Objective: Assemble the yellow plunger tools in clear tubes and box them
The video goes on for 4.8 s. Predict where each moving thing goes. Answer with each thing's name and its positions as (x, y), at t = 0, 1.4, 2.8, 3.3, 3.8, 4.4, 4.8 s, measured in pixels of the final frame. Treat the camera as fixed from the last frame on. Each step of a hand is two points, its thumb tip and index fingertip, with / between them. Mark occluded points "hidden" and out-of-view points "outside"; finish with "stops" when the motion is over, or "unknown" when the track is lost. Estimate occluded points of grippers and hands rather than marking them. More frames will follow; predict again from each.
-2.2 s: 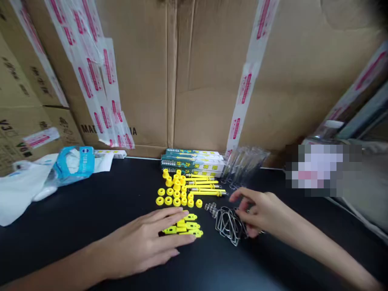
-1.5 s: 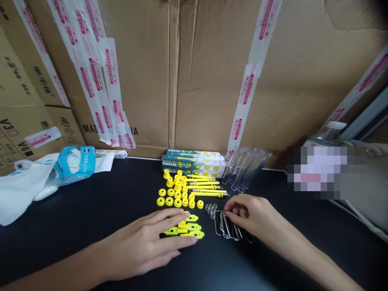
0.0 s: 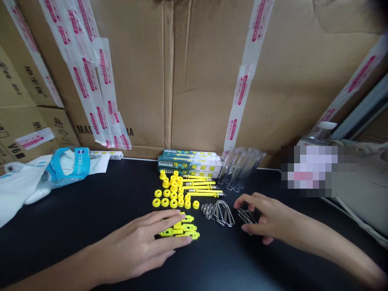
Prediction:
bunch of metal wire hooks: (230, 215) (226, 209) hidden hidden (248, 228) stops
left hand: (167, 248)/(190, 241) (170, 238)/(184, 231) unknown
right hand: (244, 225)/(235, 212) (241, 211)/(234, 200) (200, 213)/(200, 201) (197, 211)/(197, 205) (194, 206)/(195, 205) (199, 243)/(193, 257) (190, 237)/(185, 241)

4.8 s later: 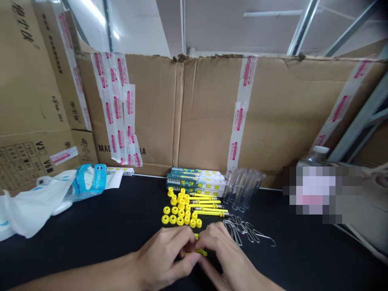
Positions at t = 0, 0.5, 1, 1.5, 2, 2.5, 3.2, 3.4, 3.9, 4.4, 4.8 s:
left hand: (199, 258)/(194, 257) (204, 268)/(203, 271) (205, 277)/(209, 272) (196, 258)/(206, 253) (178, 210)/(176, 200) (168, 203)/(172, 203) (184, 257)/(188, 258) (186, 277)/(188, 278) (186, 275)/(183, 280) (185, 274)/(183, 281) (185, 271)/(183, 278)
right hand: (200, 253)/(196, 254) (194, 259)/(191, 245) (197, 263)/(205, 270) (198, 254)/(194, 241) (208, 226)/(206, 225) (206, 231)/(202, 223) (242, 230)/(235, 239) (258, 222)/(249, 232) (209, 267)/(204, 249) (206, 262)/(204, 255) (206, 260)/(200, 253)

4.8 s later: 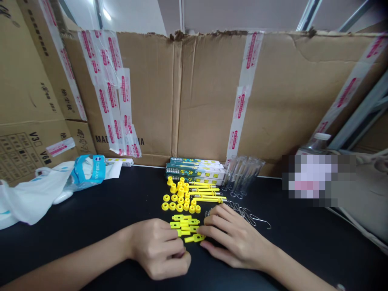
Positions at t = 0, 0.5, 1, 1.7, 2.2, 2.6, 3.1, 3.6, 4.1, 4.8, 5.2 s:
yellow flat slotted tab: (195, 238) (194, 241) (196, 243) (199, 243) (201, 251) (200, 250) (201, 244) (199, 240) (196, 236) stops
left hand: (184, 251)/(182, 257) (186, 247)/(186, 250) (193, 259)/(185, 244) (191, 245)/(190, 237) (188, 241)/(189, 240) (195, 264)/(185, 242) (192, 245)/(189, 235) (191, 238)/(190, 232) (192, 234)/(188, 229) (170, 193)/(170, 198) (179, 210)/(174, 205)
right hand: (204, 241)/(199, 235) (204, 243)/(200, 242) (203, 245)/(199, 242) (203, 245)/(205, 247) (205, 251)/(209, 254) (203, 252)/(213, 259) (202, 247)/(209, 250) (210, 235)/(207, 230) (216, 202)/(217, 201) (217, 199)/(216, 201) (223, 197)/(220, 197)

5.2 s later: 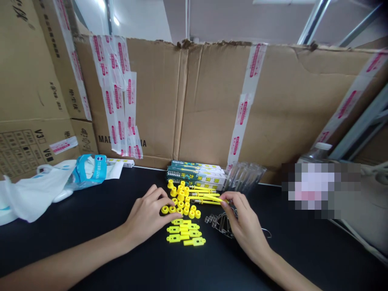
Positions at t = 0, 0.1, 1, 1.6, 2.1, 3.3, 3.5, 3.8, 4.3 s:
yellow plunger rod: (207, 198) (207, 198) (196, 219) (198, 218) (194, 220) (199, 229) (199, 229) (190, 208) (173, 187)
yellow round cap: (165, 209) (165, 209) (178, 215) (181, 211) (184, 221) (189, 227) (190, 228) (182, 210) (173, 189)
left hand: (179, 214)/(174, 208) (179, 216)/(174, 207) (182, 219)/(185, 214) (180, 216)/(189, 207) (186, 229)/(189, 217) (187, 229)/(194, 222) (187, 230)/(193, 221) (180, 210)/(185, 207) (173, 189)/(171, 192)
right hand: (224, 202)/(221, 202) (224, 203)/(220, 202) (210, 225)/(204, 223) (208, 226)/(201, 222) (210, 225)/(199, 220) (210, 235)/(208, 246) (209, 235)/(205, 240) (218, 222)/(215, 202) (213, 221)/(208, 211)

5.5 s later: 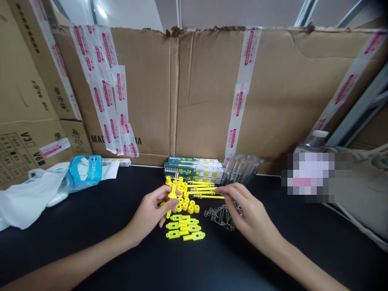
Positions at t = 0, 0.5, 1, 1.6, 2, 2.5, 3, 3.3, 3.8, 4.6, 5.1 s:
yellow plunger rod: (173, 195) (173, 199) (178, 200) (184, 221) (187, 220) (187, 219) (177, 195) (169, 187) (170, 188) (179, 201) (181, 206)
yellow round cap: (173, 196) (174, 197) (178, 197) (192, 221) (194, 221) (196, 218) (178, 192) (170, 183) (173, 183) (180, 192) (180, 192)
small metal spring: hidden hidden hidden (201, 223) (204, 222) (206, 218) (185, 188) (175, 175) (177, 176) (180, 182) (179, 183)
metal wire hook: (261, 220) (261, 220) (261, 220) (261, 220) (261, 220) (261, 220) (261, 220) (263, 224) (266, 229) (220, 206) (186, 238)
left hand: (180, 199)/(181, 194) (182, 201)/(175, 184) (180, 201)/(179, 193) (183, 223)/(191, 215) (185, 222)/(190, 220) (188, 223)/(189, 217) (173, 195)/(175, 200) (170, 189)/(169, 187) (170, 191)/(172, 187) (185, 205)/(180, 199) (186, 206)/(180, 200)
right hand: (227, 197)/(215, 193) (236, 188)/(227, 188) (217, 208)/(206, 203) (208, 224)/(200, 219) (205, 228)/(198, 220) (207, 222)/(201, 215) (216, 214)/(205, 203) (242, 208)/(225, 197) (269, 223)/(260, 223) (231, 212)/(218, 201) (197, 225)/(193, 231)

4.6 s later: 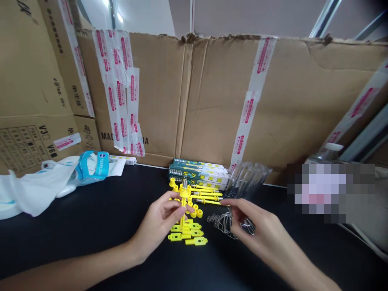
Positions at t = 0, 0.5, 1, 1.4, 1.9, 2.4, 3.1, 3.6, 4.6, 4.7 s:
yellow plunger rod: (184, 203) (185, 208) (185, 207) (184, 204) (187, 209) (189, 214) (190, 214) (189, 214) (186, 209) (188, 210)
yellow round cap: (184, 194) (185, 194) (184, 192) (183, 190) (187, 194) (189, 200) (191, 199) (190, 198) (189, 220) (189, 221)
small metal spring: (185, 184) (184, 185) (184, 183) (183, 182) (187, 185) (189, 190) (192, 190) (191, 189) (182, 187) (184, 189)
metal wire hook: (224, 212) (189, 241) (194, 259) (189, 257) (192, 258) (194, 241) (193, 240) (192, 239) (197, 235) (197, 237)
left hand: (189, 207)/(184, 201) (191, 209)/(184, 202) (190, 205)/(183, 200) (189, 205)/(183, 199) (192, 210)/(184, 203) (195, 217)/(186, 208) (197, 217)/(188, 208) (195, 215)/(188, 206) (199, 226)/(198, 216) (199, 229)/(199, 218)
right hand: (236, 219)/(222, 206) (201, 228)/(196, 234) (196, 268)/(192, 260) (201, 263)/(194, 268) (202, 258)/(199, 267) (204, 244)/(198, 247) (204, 243)/(197, 248) (203, 246)/(196, 247) (207, 240)/(199, 233) (208, 242)/(199, 234)

